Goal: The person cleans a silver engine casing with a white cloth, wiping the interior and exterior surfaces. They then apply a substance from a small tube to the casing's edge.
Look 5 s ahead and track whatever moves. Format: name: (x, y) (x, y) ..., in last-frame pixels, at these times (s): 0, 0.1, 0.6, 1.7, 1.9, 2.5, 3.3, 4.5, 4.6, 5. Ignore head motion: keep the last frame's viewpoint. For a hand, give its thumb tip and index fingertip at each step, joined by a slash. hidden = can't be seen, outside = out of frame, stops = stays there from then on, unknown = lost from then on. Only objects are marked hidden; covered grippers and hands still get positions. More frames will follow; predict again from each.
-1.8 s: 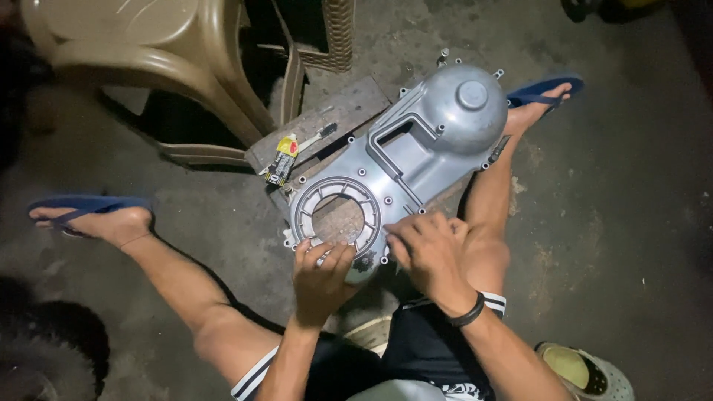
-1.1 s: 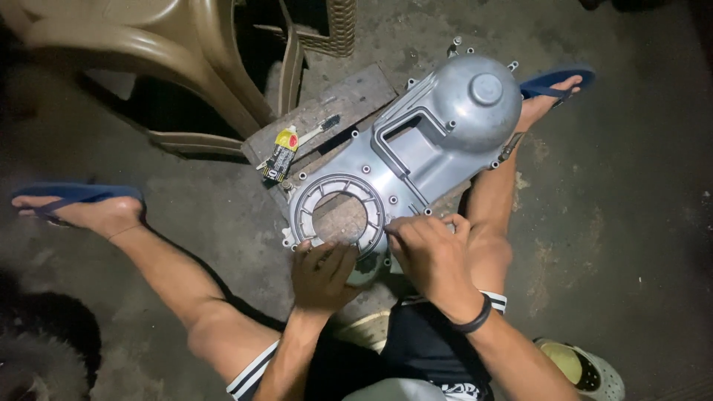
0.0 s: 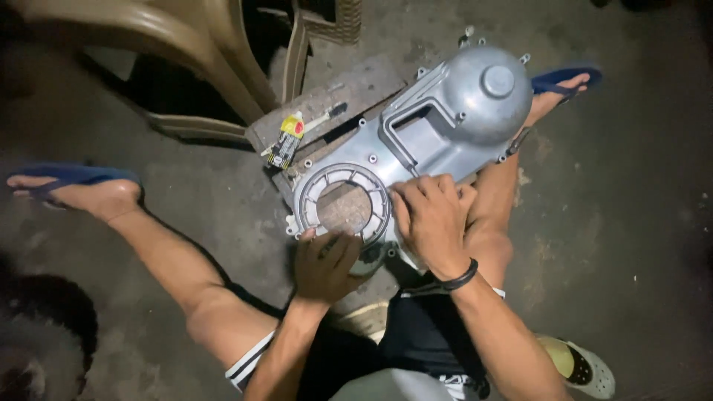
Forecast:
white cloth: (408, 250) (400, 243) (402, 242) (400, 251) (400, 243) (403, 239) (414, 244) (405, 240) (394, 236) (402, 245)
left hand: (373, 274)/(360, 238) (372, 269)/(360, 238) (365, 257)/(360, 240) (378, 265)/(359, 241) (367, 266)/(359, 239) (370, 263)/(358, 241) (374, 261)/(358, 237) (373, 263)/(353, 234) (370, 258)/(352, 234) (367, 255)/(357, 237)
right hand: (392, 189)/(393, 188) (394, 204)/(394, 199) (391, 187)/(395, 185) (398, 218)/(404, 215) (404, 204)/(411, 204) (394, 187)/(393, 183) (405, 178)/(407, 185) (403, 202)/(407, 208) (392, 225)/(396, 229) (401, 218)/(406, 222)

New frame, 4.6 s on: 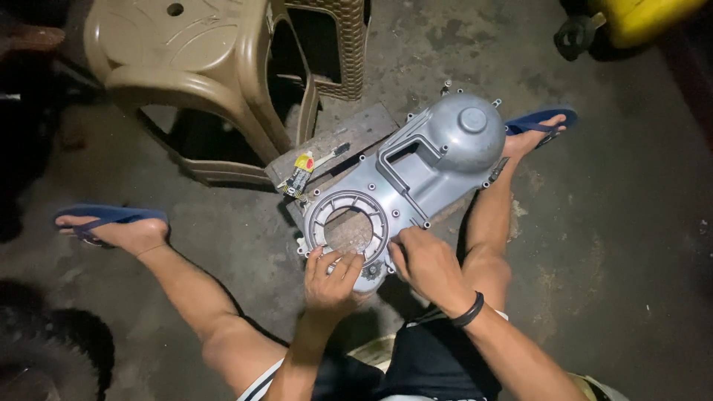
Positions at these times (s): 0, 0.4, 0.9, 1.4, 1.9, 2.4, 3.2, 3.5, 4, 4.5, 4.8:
white cloth: (397, 254) (404, 262) (397, 259) (400, 262) (423, 257) (405, 259) (403, 250) (402, 246) (400, 237) (398, 232) (380, 210)
left hand: (376, 277)/(360, 256) (374, 273)/(364, 257) (366, 275)/(361, 255) (367, 264)/(362, 258) (375, 279)/(363, 256) (376, 281)/(364, 261) (378, 280)/(367, 261) (377, 279)/(365, 259) (372, 274)/(367, 258) (382, 275)/(367, 257) (381, 276)/(366, 254)
right hand: (394, 243)/(398, 248) (401, 237)/(406, 241) (397, 249)/(403, 249) (402, 249)/(411, 255) (450, 246)/(453, 242) (405, 218)/(411, 218) (410, 227)/(421, 223) (408, 217)/(410, 215) (399, 196)/(401, 195) (397, 184)/(403, 195) (381, 158)/(385, 166)

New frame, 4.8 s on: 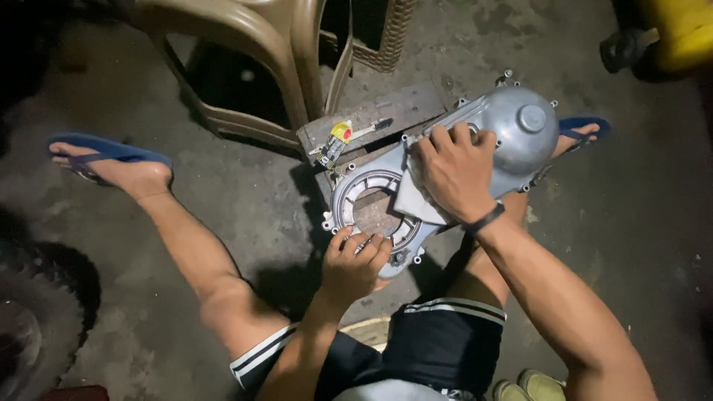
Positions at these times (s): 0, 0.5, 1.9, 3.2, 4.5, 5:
silver engine casing: (442, 175) (443, 179) (444, 176) (438, 175) (438, 176) (460, 163)
white cloth: (414, 196) (418, 203) (416, 203) (543, 223) (504, 190) (515, 176)
left hand: (398, 264)/(388, 240) (394, 261)/(390, 241) (398, 268)/(388, 245) (387, 257)/(384, 237) (351, 218)/(326, 204) (394, 258)/(346, 203)
right hand: (426, 142)/(428, 151) (428, 160)/(438, 160) (431, 156)/(446, 166) (583, 205)/(585, 199) (555, 152)/(550, 154) (562, 136)/(562, 129)

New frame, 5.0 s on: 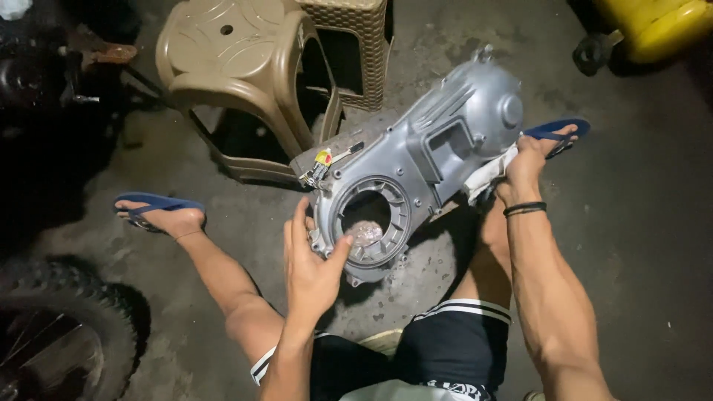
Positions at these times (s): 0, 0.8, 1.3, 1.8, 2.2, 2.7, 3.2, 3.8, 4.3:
silver engine casing: (417, 165) (421, 160) (407, 168) (404, 162) (408, 168) (403, 174) (403, 177) (406, 173) (397, 179)
white cloth: (488, 176) (460, 173) (459, 180) (507, 197) (496, 224) (485, 184) (475, 181) (446, 180) (422, 179)
left hand: (349, 240)/(305, 199) (331, 273)/(309, 239) (329, 263)/(305, 233) (328, 248)/(303, 221) (337, 244)/(307, 225) (340, 255)/(313, 234) (347, 255)/(317, 235) (351, 256)/(320, 235) (340, 262)/(320, 234)
right hand: (520, 134)/(521, 128) (506, 111)/(571, 125) (478, 117)/(562, 120) (541, 177)/(536, 170) (525, 197)/(526, 179) (409, 185)/(411, 173) (404, 207)/(398, 185) (408, 187)/(405, 171) (421, 174)/(420, 168)

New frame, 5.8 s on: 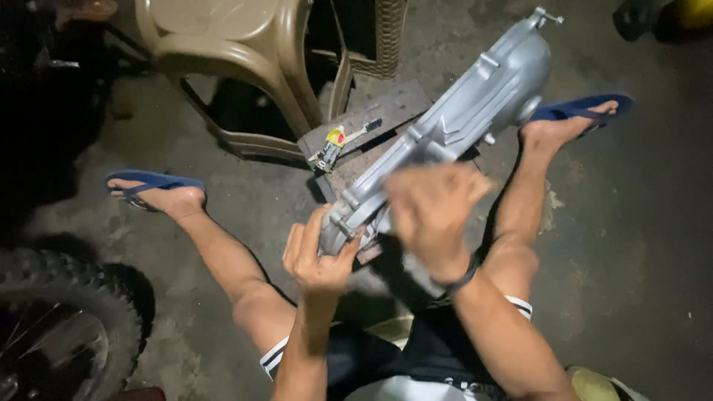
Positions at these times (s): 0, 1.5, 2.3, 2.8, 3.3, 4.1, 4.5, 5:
silver engine casing: (439, 134) (432, 138) (431, 132) (432, 139) (420, 132) (406, 166) (411, 176) (406, 133)
white cloth: (414, 265) (389, 269) (374, 236) (402, 221) (464, 270) (426, 334) (427, 343) (458, 274)
left hand: (368, 225)/(330, 208) (374, 265)/(331, 204) (360, 269)/(326, 205) (363, 262)/(324, 204) (335, 204)/(312, 190) (349, 234)/(327, 222) (372, 245)/(354, 237) (380, 210)/(366, 210)
right hand: (389, 184)/(392, 184) (362, 226)/(362, 218) (374, 202)/(371, 198) (433, 185)/(428, 184) (496, 214)/(486, 217) (425, 279)/(412, 250) (443, 283)/(437, 241) (458, 225)/(454, 195)

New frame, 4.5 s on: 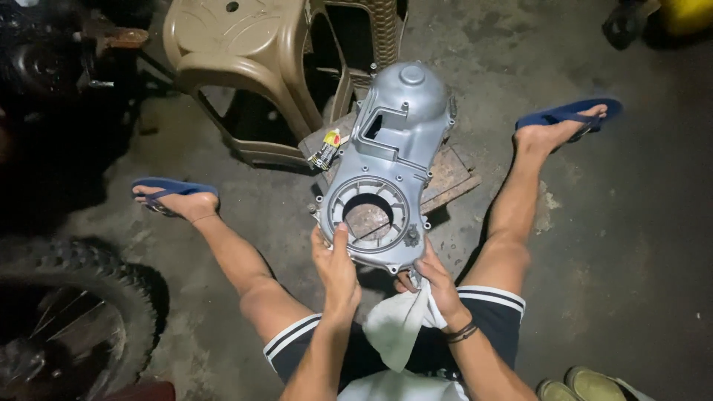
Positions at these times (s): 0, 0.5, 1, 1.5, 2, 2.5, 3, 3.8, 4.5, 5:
silver engine casing: (387, 165) (384, 129) (387, 124) (384, 125) (387, 123) (384, 124) (393, 126) (431, 132) (445, 143) (455, 140)
white cloth: (401, 321) (434, 259) (458, 249) (457, 246) (454, 249) (436, 250) (432, 244) (453, 264) (464, 277) (471, 278)
left hand: (347, 223)/(334, 217) (360, 196)/(351, 199) (372, 202)/(358, 202) (362, 208)/(347, 187) (362, 208)/(354, 189) (361, 207)/(353, 188) (343, 207)/(311, 188) (355, 206)/(319, 198) (354, 213)/(326, 189) (359, 196)/(332, 173)
right hand: (417, 265)/(414, 227) (432, 211)/(432, 187) (443, 202)/(443, 187) (452, 196)/(466, 178) (451, 196)/(456, 189) (444, 197)/(446, 188) (453, 197)/(455, 190) (495, 213)/(483, 202) (505, 239)/(497, 216) (516, 239)/(508, 217)

